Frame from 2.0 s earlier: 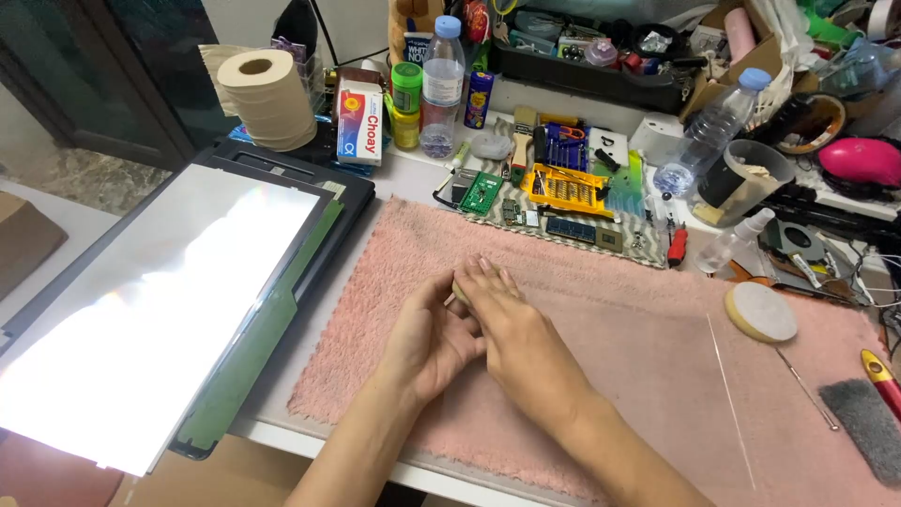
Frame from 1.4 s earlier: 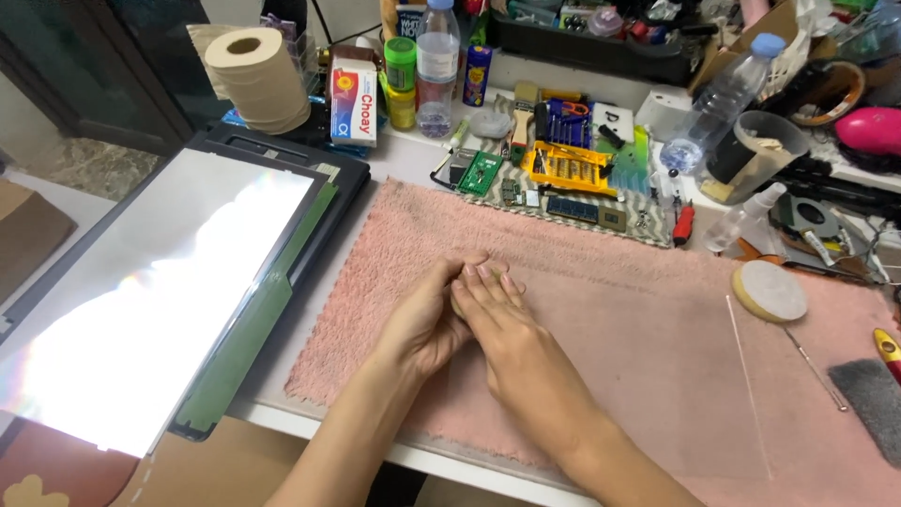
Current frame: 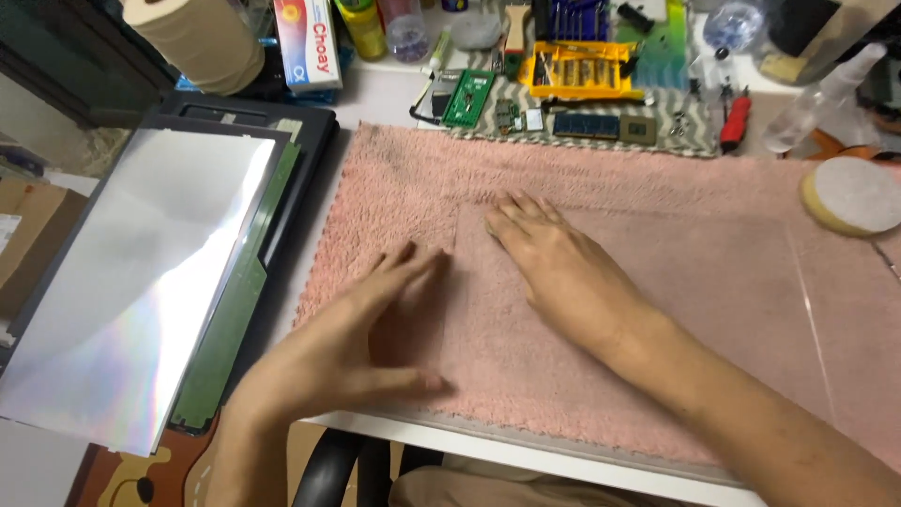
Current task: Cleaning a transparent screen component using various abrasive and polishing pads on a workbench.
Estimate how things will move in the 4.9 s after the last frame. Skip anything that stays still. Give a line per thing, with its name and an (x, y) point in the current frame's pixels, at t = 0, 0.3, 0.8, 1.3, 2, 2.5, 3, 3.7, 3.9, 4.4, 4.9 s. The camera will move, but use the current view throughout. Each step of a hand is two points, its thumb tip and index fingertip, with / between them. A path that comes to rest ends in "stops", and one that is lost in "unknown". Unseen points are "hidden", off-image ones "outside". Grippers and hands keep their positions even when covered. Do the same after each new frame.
round olive-green polishing pad: (510, 225) (515, 252) (542, 352) (563, 266) (618, 223) (633, 434) (667, 259) (697, 244) (707, 339) (767, 252) (811, 472)
left hand: (444, 398)/(442, 252) (440, 401)/(455, 256) (440, 397)/(465, 258) (497, 409)/(471, 254) (570, 404)/(540, 251) (571, 407)/(548, 262) (615, 418)/(601, 275) (612, 426)/(591, 313) (607, 422)/(588, 314) (606, 420)/(589, 313) (608, 427)/(587, 306)
right hand: (556, 265)/(483, 211) (559, 303)/(484, 246) (581, 397)/(514, 357) (594, 314)/(533, 263) (659, 263)/(588, 216) (653, 504)/(596, 438) (686, 293)/(640, 246) (730, 282)/(674, 230) (765, 405)/(685, 329) (811, 295)/(743, 235) outside/(768, 454)

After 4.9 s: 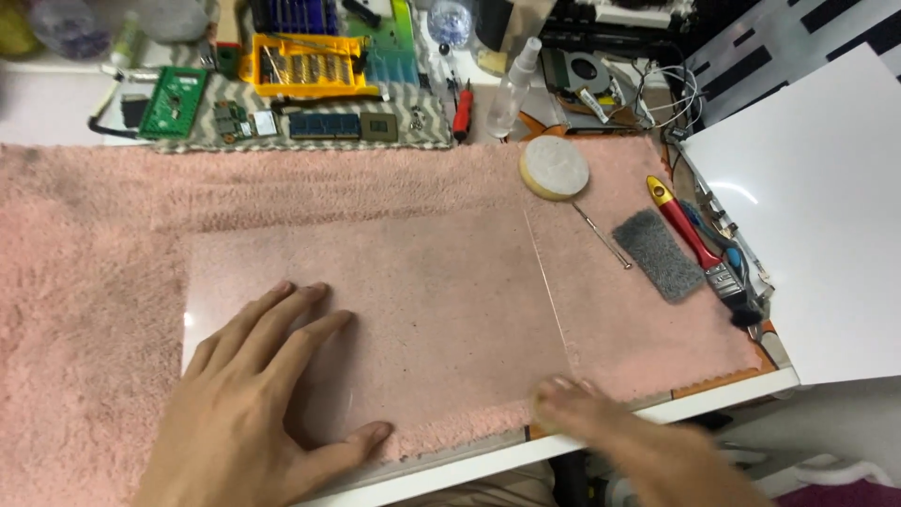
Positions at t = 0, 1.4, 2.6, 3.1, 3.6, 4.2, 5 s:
round olive-green polishing pad: (556, 408) (587, 291) (185, 400) (353, 357) (529, 321) (518, 310) (202, 372)
left hand: (391, 438)/(346, 320) (271, 386)/(252, 274) (143, 347)/(183, 296) (147, 347)/(193, 298) (213, 418)/(188, 309) (210, 467)/(137, 301) (215, 463)/(164, 309)
right hand: (579, 478)/(533, 401) (637, 276)/(582, 234) (176, 463)/(125, 446) (359, 410)/(317, 383) (530, 357)/(507, 317) (509, 347)/(489, 275) (194, 427)/(155, 398)

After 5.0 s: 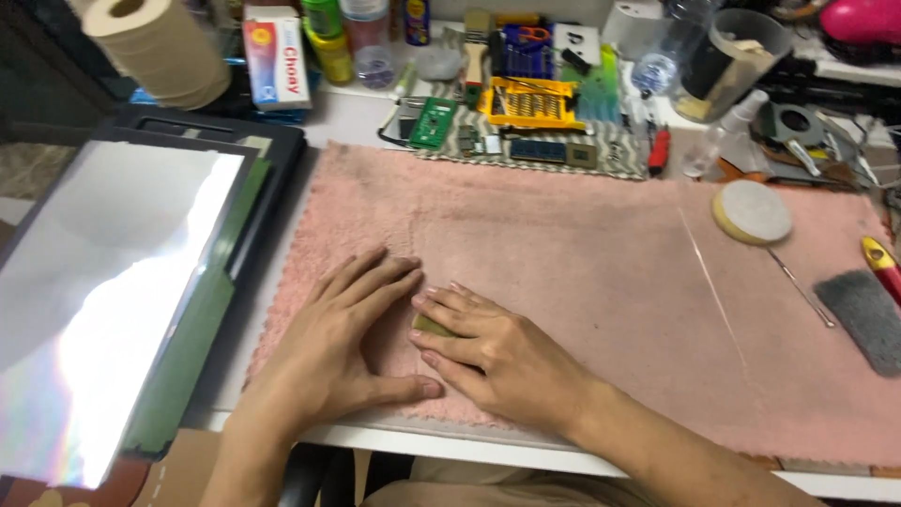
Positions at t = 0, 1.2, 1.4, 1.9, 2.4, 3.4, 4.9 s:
round olive-green polishing pad: (438, 324) (580, 291) (566, 282) (437, 286) (684, 271) (539, 262) (673, 251)
left hand: (435, 395)/(421, 272) (451, 377)/(429, 252) (448, 368)/(421, 242) (441, 366)/(415, 243) (437, 368)/(416, 248) (445, 369)/(419, 329) (439, 371)/(418, 331)
right hand: (427, 363)/(406, 334) (567, 323)/(553, 275) (555, 306)/(547, 258) (433, 321)/(407, 284) (681, 299)/(659, 258) (503, 274)/(501, 231) (676, 291)/(658, 243)

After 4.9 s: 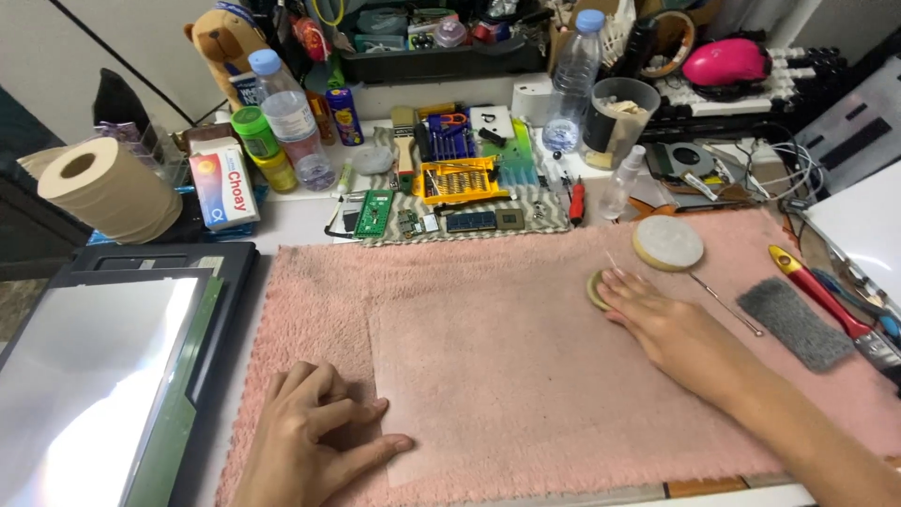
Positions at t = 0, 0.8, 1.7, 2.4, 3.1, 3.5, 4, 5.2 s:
round olive-green polishing pad: (607, 290) (488, 303) (425, 289) (401, 288) (377, 302) (391, 439) (409, 303) (483, 290)
left hand: (408, 452)/(383, 415) (406, 452)/(384, 411) (374, 422)/(373, 418) (379, 489)/(372, 429) (358, 468)/(355, 403) (364, 478)/(351, 367) (366, 474)/(366, 361) (457, 459)/(433, 361)
right hand: (619, 326)/(592, 286) (504, 331)/(470, 309) (438, 318)/(423, 262) (402, 287)/(397, 267) (388, 322)/(362, 305) (439, 469)/(368, 442) (421, 329)/(386, 297) (494, 315)/(464, 285)

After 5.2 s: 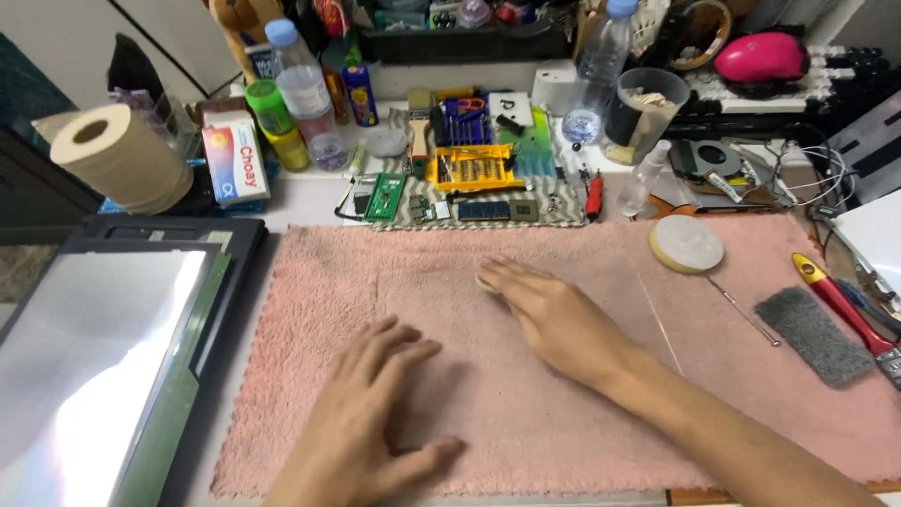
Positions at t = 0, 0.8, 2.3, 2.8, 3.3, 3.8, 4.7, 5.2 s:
round olive-green polishing pad: (494, 279) (541, 304) (666, 434) (563, 326) (405, 259) (391, 287) (385, 286) (386, 314)
left hand: (459, 449)/(439, 349) (506, 434)/(498, 331) (535, 432)/(528, 344) (391, 335)/(389, 327) (386, 359)/(373, 313) (387, 365)/(353, 276) (388, 366)/(349, 273) (386, 361)/(370, 288)
right hand: (504, 305)/(474, 273) (565, 336)/(516, 296) outside/(645, 429) (577, 334)/(558, 293) (416, 272)/(401, 246) (410, 303)/(377, 292) (395, 307)/(365, 287) (396, 335)/(368, 316)

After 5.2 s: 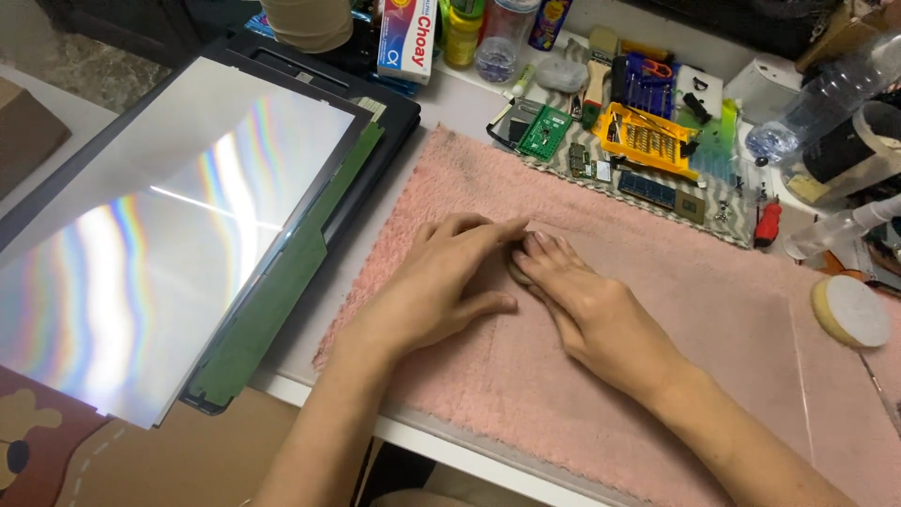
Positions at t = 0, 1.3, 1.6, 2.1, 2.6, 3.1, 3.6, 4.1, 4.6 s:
round olive-green polishing pad: (531, 262) (570, 249) (564, 350) (616, 260) (626, 429) (627, 334) (678, 280) (749, 418) (753, 483)
left hand: (525, 311)/(527, 228) (529, 308)/(531, 238) (529, 307)/(537, 251) (540, 319)/(547, 260) (533, 319)/(547, 260) (558, 338)/(572, 272) (644, 406)/(640, 316) (625, 412)/(634, 318) (601, 416)/(617, 315)
right hand: (534, 288)/(508, 256) (586, 289)/(558, 243) (590, 389)/(549, 351) (653, 297)/(610, 248) (663, 476)/(608, 427) (660, 389)/(622, 344) (718, 326)/(671, 277) (830, 483)/(746, 423) outside/(737, 488)

